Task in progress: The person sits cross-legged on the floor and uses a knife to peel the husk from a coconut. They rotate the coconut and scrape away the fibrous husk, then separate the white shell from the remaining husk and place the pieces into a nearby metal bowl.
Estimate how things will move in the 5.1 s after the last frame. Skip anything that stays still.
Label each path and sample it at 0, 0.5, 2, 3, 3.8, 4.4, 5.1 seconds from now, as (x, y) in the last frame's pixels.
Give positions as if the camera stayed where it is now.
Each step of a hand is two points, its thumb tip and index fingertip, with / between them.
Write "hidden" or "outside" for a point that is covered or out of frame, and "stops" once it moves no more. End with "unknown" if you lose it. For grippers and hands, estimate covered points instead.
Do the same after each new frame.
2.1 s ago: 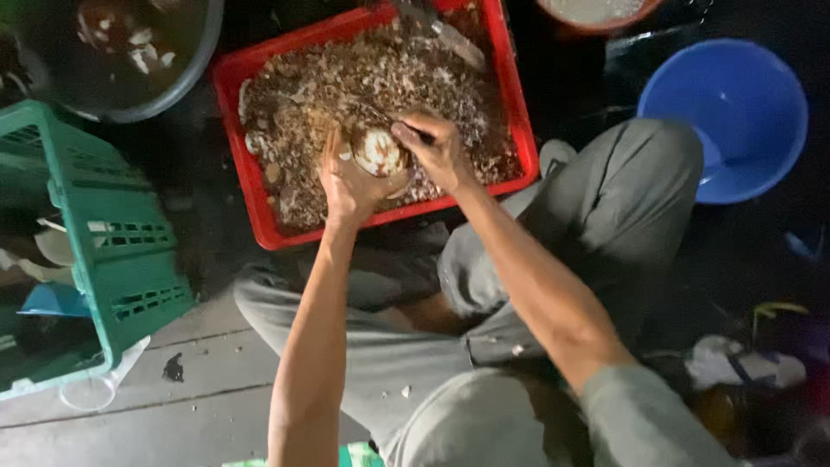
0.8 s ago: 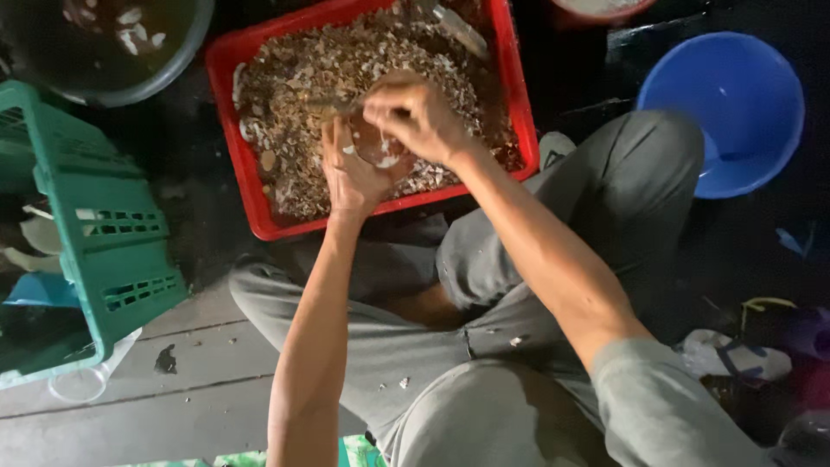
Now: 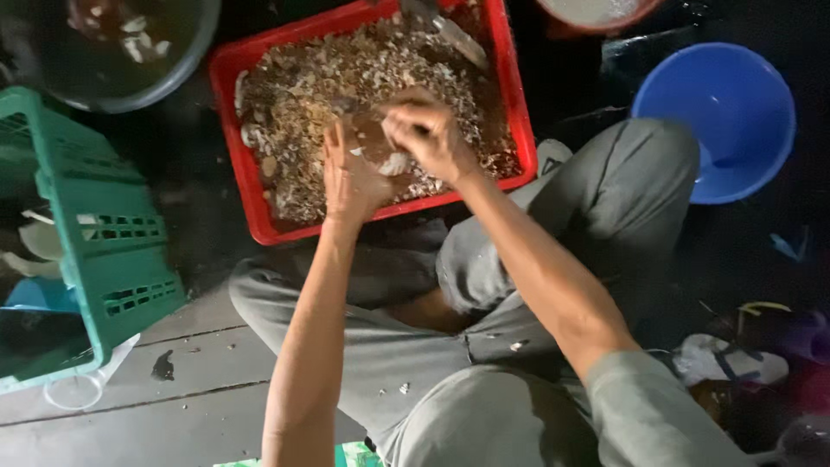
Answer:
small dark peeling knife: (361, 108) (361, 108) (410, 104) (371, 107) (391, 110) (379, 114) (418, 102)
left hand: (409, 173)/(351, 117) (397, 147)/(350, 111) (405, 177)/(334, 102) (403, 174)/(366, 127) (404, 162)/(350, 116) (408, 160)/(350, 118) (404, 171)/(340, 98)
right hand: (383, 131)/(379, 128) (380, 129)/(374, 120) (415, 121)/(407, 119) (378, 128)/(373, 120) (387, 131)/(383, 130) (399, 131)/(393, 122) (430, 113)/(424, 102)

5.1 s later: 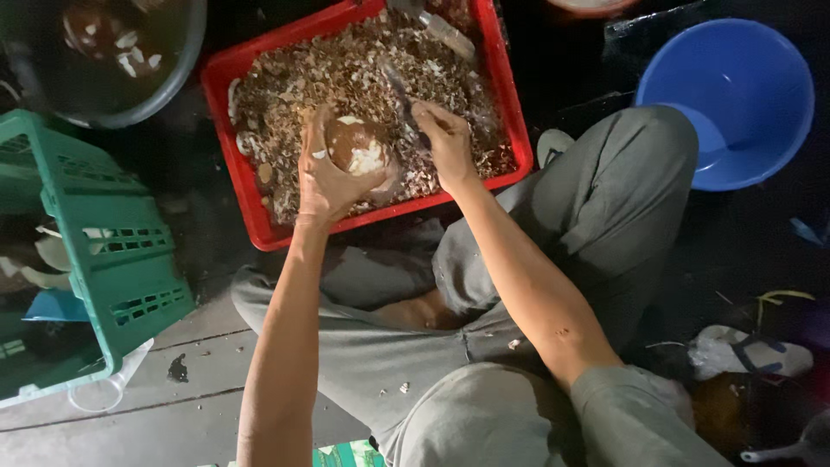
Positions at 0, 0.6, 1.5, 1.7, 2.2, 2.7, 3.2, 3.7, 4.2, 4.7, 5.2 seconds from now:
small dark peeling knife: (405, 101) (330, 126) (340, 125) (336, 127) (340, 124) (396, 98) (319, 106) (343, 110) (368, 117) (372, 100) (338, 102)
left hand: (392, 174)/(323, 103) (387, 162)/(348, 123) (383, 169)/(342, 131) (387, 170)/(349, 131) (378, 166)/(347, 125) (392, 183)/(327, 105) (388, 169)/(351, 118) (390, 166)/(330, 119) (386, 164)/(324, 118) (397, 176)/(337, 103) (372, 156)/(332, 118)
right hand: (417, 113)/(411, 101) (344, 137)/(354, 140) (367, 140)/(362, 130) (367, 134)/(362, 130) (377, 136)/(372, 129) (409, 113)/(401, 107) (351, 124)/(348, 118) (363, 132)/(362, 134) (365, 133)/(357, 122) (389, 118)/(384, 107) (362, 129)/(360, 123)

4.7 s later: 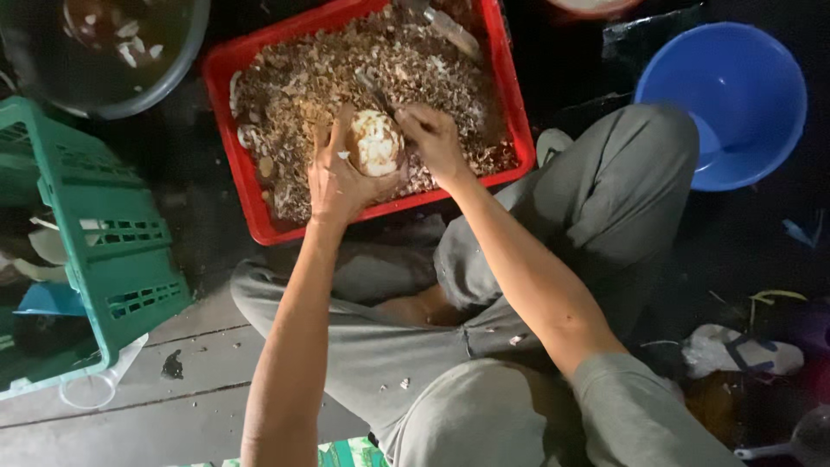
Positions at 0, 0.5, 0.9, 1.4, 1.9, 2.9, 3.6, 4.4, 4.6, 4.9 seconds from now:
small dark peeling knife: (380, 99) (348, 99) (369, 92) (341, 98) (351, 102) (349, 119) (389, 114) (361, 99) (368, 109) (404, 92)
left hand: (404, 174)/(347, 100) (379, 154)/(341, 115) (401, 163)/(321, 115) (397, 162)/(344, 115) (376, 155)/(336, 116) (402, 157)/(354, 108) (401, 159)/(341, 104) (400, 161)/(343, 107) (399, 159)/(334, 108) (408, 170)/(335, 99)
right hand: (397, 117)/(392, 105) (370, 126)/(368, 120) (392, 112)/(387, 102) (363, 124)/(361, 122) (375, 130)/(369, 120) (382, 129)/(377, 122) (384, 124)/(378, 115) (369, 118)/(367, 118) (376, 123)/(371, 121) (419, 104)/(411, 100)

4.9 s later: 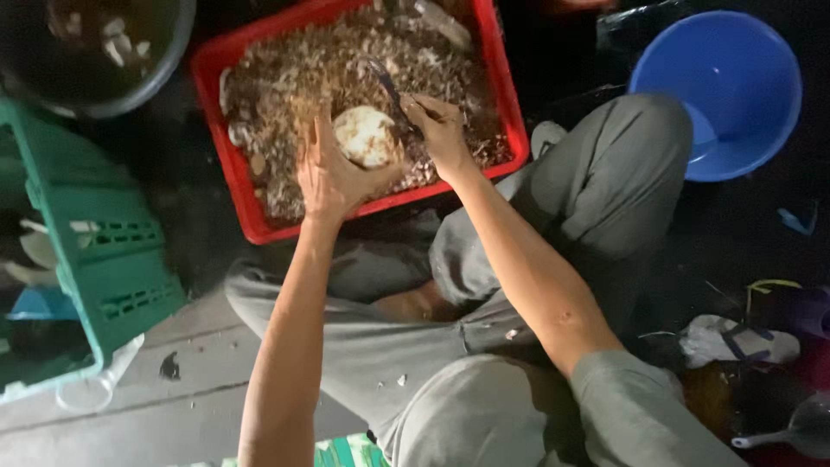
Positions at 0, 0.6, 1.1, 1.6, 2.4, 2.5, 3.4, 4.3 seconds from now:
small dark peeling knife: (392, 91) (340, 105) (379, 100) (391, 104) (420, 89) (422, 86) (394, 109) (349, 115)
left hand: (398, 170)/(320, 101) (383, 173)/(339, 124) (402, 165)/(346, 119) (401, 158)/(334, 107) (260, 148)/(237, 98) (279, 224)/(299, 161) (400, 164)/(356, 105) (404, 149)/(344, 104)
right hand: (407, 103)/(399, 99) (362, 125)/(355, 111) (387, 129)/(384, 115) (395, 130)/(389, 118) (430, 108)/(431, 97) (434, 108)/(428, 97) (400, 118)/(395, 107) (380, 130)/(375, 117)

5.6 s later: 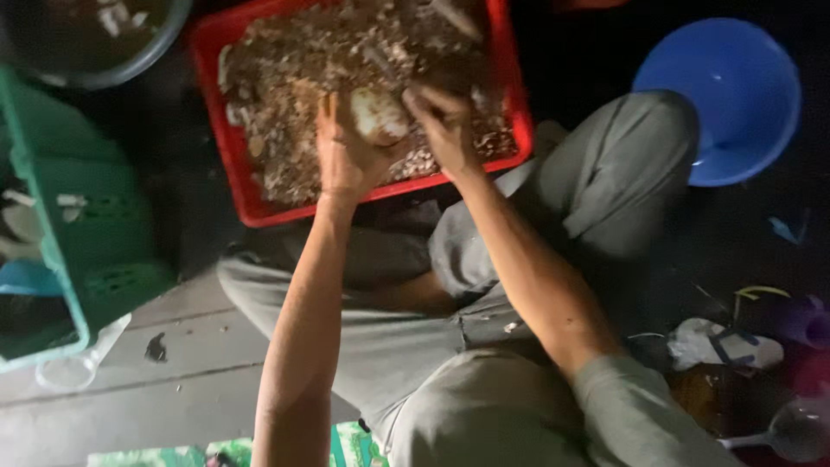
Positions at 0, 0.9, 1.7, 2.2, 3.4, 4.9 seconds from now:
partly peeled coconut: (377, 117) (375, 137) (376, 123) (375, 135) (375, 123) (374, 142)
small dark peeling knife: (392, 73) hidden (367, 89) (396, 105) (355, 79) (335, 131)
left hand: (407, 139)/(346, 85) (384, 117)/(333, 92) (407, 137)/(361, 100) (408, 143)/(329, 95) (405, 145)/(344, 96) (405, 151)/(370, 112)
right hand: (412, 98)/(409, 84) (410, 1)/(414, 12) (378, 104)/(379, 106) (403, 111)/(400, 96) (368, 110)/(369, 104) (364, 111)/(362, 103)

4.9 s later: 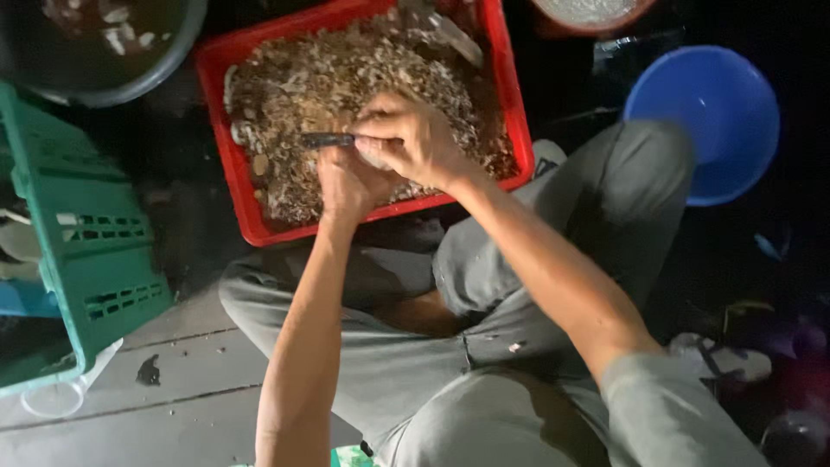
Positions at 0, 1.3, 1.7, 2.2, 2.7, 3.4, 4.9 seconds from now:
small dark peeling knife: (336, 139) (359, 117) (389, 108) (401, 89) (413, 77) (357, 119) (343, 107)
left hand: (404, 160)/(369, 121) (407, 153)/(338, 107) (409, 154)/(350, 111) (407, 183)/(350, 93) (405, 163)/(346, 111) (342, 139)/(345, 112) (398, 158)/(343, 107)
right hand: (365, 119)/(363, 112) (399, 138)/(396, 126) (392, 120)/(385, 104) (420, 103)/(413, 93) (420, 105)/(413, 100) (372, 147)/(373, 134) (376, 125)/(376, 115)

